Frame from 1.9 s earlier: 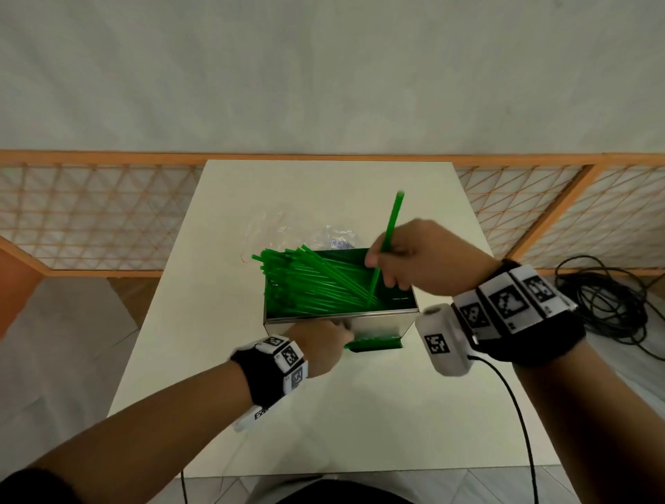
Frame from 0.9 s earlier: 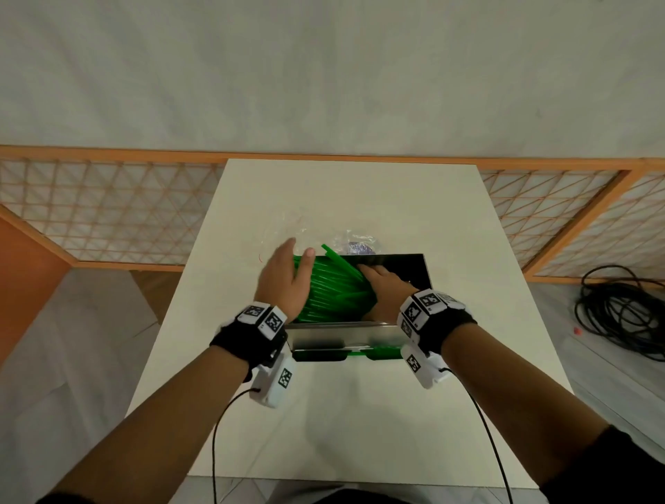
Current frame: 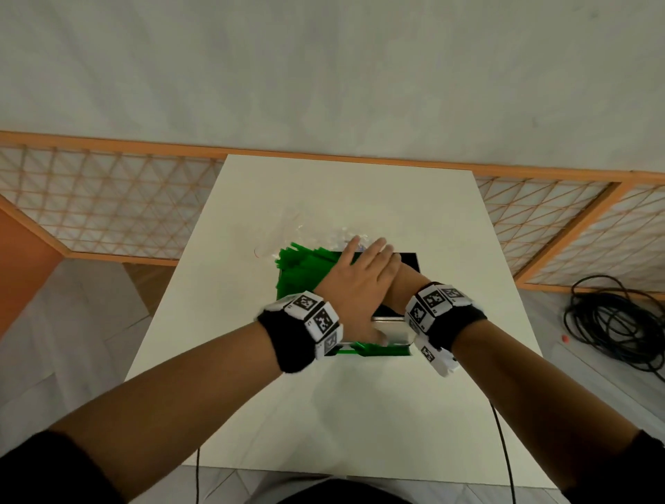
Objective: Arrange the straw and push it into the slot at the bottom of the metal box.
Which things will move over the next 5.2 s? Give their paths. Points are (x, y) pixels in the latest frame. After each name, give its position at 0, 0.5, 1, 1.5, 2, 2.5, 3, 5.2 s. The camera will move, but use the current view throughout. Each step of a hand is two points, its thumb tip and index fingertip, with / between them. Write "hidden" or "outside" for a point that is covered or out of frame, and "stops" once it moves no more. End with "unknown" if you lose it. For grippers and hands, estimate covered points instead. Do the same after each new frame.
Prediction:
large bunch of green straws: (311, 273) (346, 284) (346, 282) (343, 283) (342, 284) (345, 288) (329, 286) (350, 283)
left hand: (394, 336)/(396, 252) (338, 339)/(343, 259) (327, 338)/(343, 257) (326, 334)/(342, 259) (320, 332)/(337, 258) (330, 307)/(333, 258) (288, 243)/(276, 234) (346, 333)/(347, 275)
right hand: (376, 289)/(375, 269) (365, 320)/(375, 312) (349, 350)/(355, 306) (334, 334)/(348, 303) (349, 334)/(356, 301) (382, 303)/(374, 283) (356, 306)/(369, 268) unknown

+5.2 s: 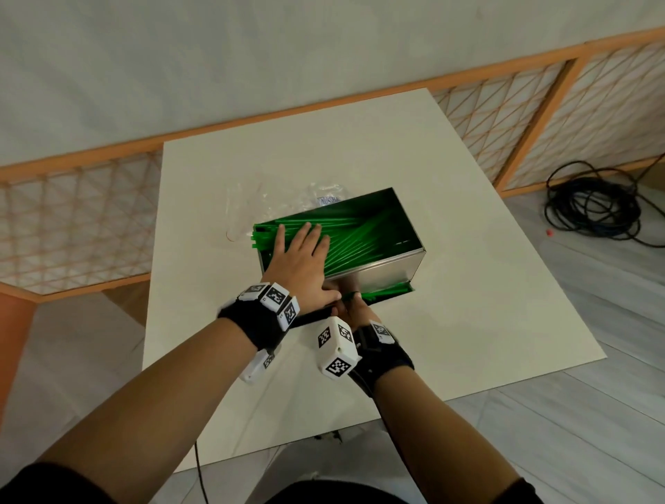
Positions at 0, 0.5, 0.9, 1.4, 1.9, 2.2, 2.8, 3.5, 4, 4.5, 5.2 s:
metal box: (341, 256) (341, 253) (342, 255) (342, 254) (342, 254) (341, 254) (341, 254) (334, 270) stops
large bunch of green straws: (332, 238) (335, 237) (336, 236) (334, 236) (335, 236) (338, 235) (336, 237) (325, 250) (316, 253) (311, 257) (328, 245)
left hand: (344, 289)/(327, 231) (345, 288)/(329, 230) (346, 289)/(329, 232) (345, 288)/(329, 231) (345, 288)/(330, 234) (347, 288)/(336, 234) (356, 290)/(331, 220) (321, 305)/(302, 226) (303, 256)/(271, 222) (276, 235)/(247, 210) (341, 271)/(307, 211)

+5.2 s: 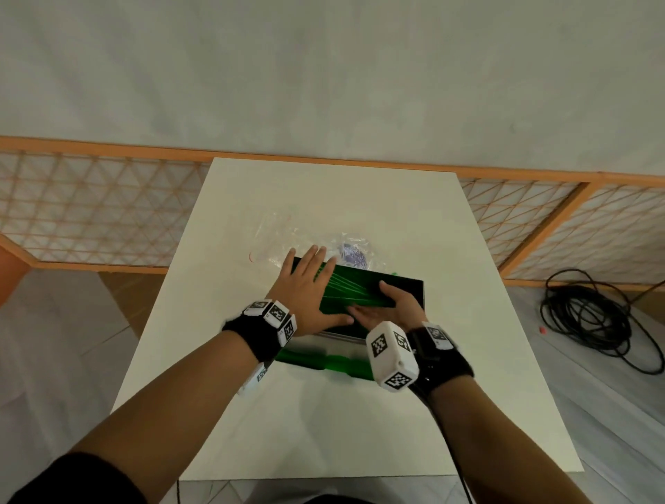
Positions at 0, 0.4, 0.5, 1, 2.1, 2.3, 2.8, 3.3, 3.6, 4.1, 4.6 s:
large bunch of green straws: (346, 291) (342, 285) (342, 283) (331, 284) (341, 291) (339, 292) (323, 269) (330, 288) (335, 287) (337, 274) (344, 299)
left hand: (353, 319)/(335, 255) (345, 316)/(335, 256) (340, 316)/(332, 257) (333, 307)/(322, 276) (333, 295)/(334, 265) (324, 293)/(327, 271) (294, 277)/(298, 268) (319, 285)/(335, 269) (334, 283)/(354, 267) (283, 191)/(302, 200) (323, 307)/(330, 274)
right hand: (374, 281)/(355, 299) (356, 274)/(348, 288) (357, 278)/(355, 289) (360, 279)/(358, 286) (346, 279)/(335, 286) (342, 277)/(330, 283) (418, 249)/(391, 276) (358, 268)/(375, 249) (357, 301)/(360, 274) (364, 297)/(364, 277) (361, 300)/(354, 289)

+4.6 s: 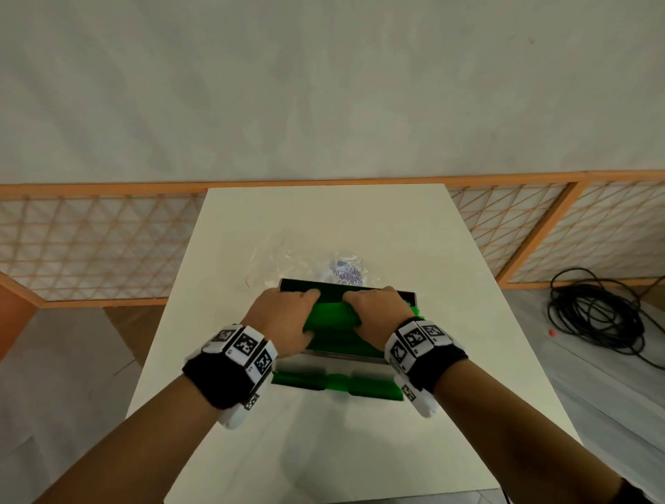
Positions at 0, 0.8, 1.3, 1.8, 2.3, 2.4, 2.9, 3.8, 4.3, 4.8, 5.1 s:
large bunch of green straws: (335, 317) (369, 321) (364, 333) (364, 337) (363, 342) (363, 343) (362, 344) (340, 328) (335, 326) stops
green straw: hidden hidden hidden (394, 286) (335, 293) (333, 293) (332, 284) (321, 287) hidden hidden hidden
green straw: hidden hidden (370, 293) (370, 293) (370, 293) (370, 293) (362, 293) (319, 304) hidden hidden hidden
left hand: (315, 326)/(320, 293) (362, 342)/(345, 298) (351, 350)/(344, 311) (352, 349)/(344, 310) (353, 351)/(343, 312) (353, 353)/(342, 313) (353, 352)/(342, 314) (251, 280)/(266, 280) (288, 279)/(295, 272) (301, 284)/(301, 272) (299, 284)/(299, 272)
right hand: (353, 316)/(346, 306) (428, 311)/(423, 298) (406, 311)/(398, 311) (442, 275)/(429, 281) (374, 292)/(362, 295) (370, 296)/(363, 300) (375, 288)/(372, 297) (369, 321)/(370, 323) (373, 343)/(368, 304) (361, 319)/(348, 311) (369, 327)/(353, 317)

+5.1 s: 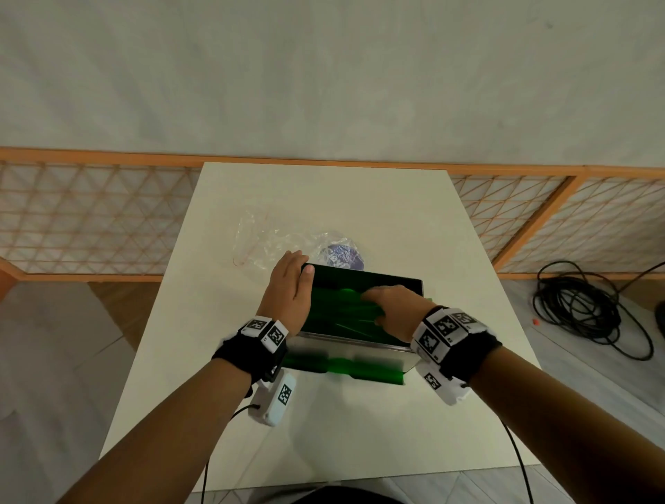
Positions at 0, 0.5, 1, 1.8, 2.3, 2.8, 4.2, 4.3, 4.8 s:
metal box: (351, 322) (351, 323) (354, 324) (327, 307) (356, 305) stops
large bunch of green straws: (345, 311) (337, 310) (338, 313) (370, 297) stops
left hand: (306, 267)/(305, 255) (307, 268)/(305, 255) (309, 268)/(306, 258) (250, 300)/(253, 312) (295, 288)/(288, 307) (267, 313)/(277, 326) (287, 307)/(289, 278) (287, 307)/(292, 278) (288, 310)/(295, 280)
right hand: (376, 313)/(358, 302) (358, 302)/(350, 302) (374, 331)/(362, 306) (400, 286)/(413, 299) (416, 281)/(428, 299) (403, 345)/(400, 354) (368, 312)/(377, 331) (354, 317)/(373, 343) (343, 312)/(351, 300)

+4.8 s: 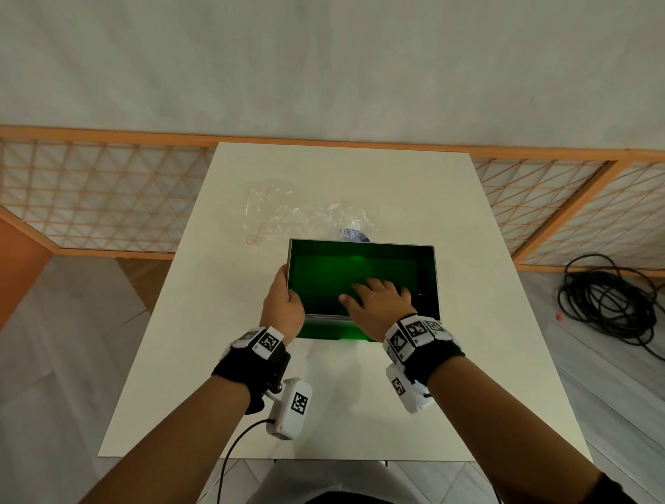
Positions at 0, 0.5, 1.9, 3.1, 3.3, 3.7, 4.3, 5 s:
metal box: (362, 289) (356, 289) (357, 273) stops
small bunch of green straws: hidden hidden (361, 320) (352, 317) (352, 318) (350, 321) (355, 300) hidden
left hand: (287, 291)/(296, 262) (287, 290)/(296, 262) (294, 260)/(293, 261) (292, 318)/(295, 321) (292, 305)/(295, 311) (293, 318)/(290, 315) (275, 294)/(273, 295) (295, 269)/(287, 250)
right hand: (343, 296)/(353, 284) (396, 271)/(417, 239) (427, 270)/(420, 263) (404, 320)/(401, 319) (410, 315)/(407, 318) (414, 317)/(412, 321) (436, 294)/(436, 296) (394, 326)/(390, 325)

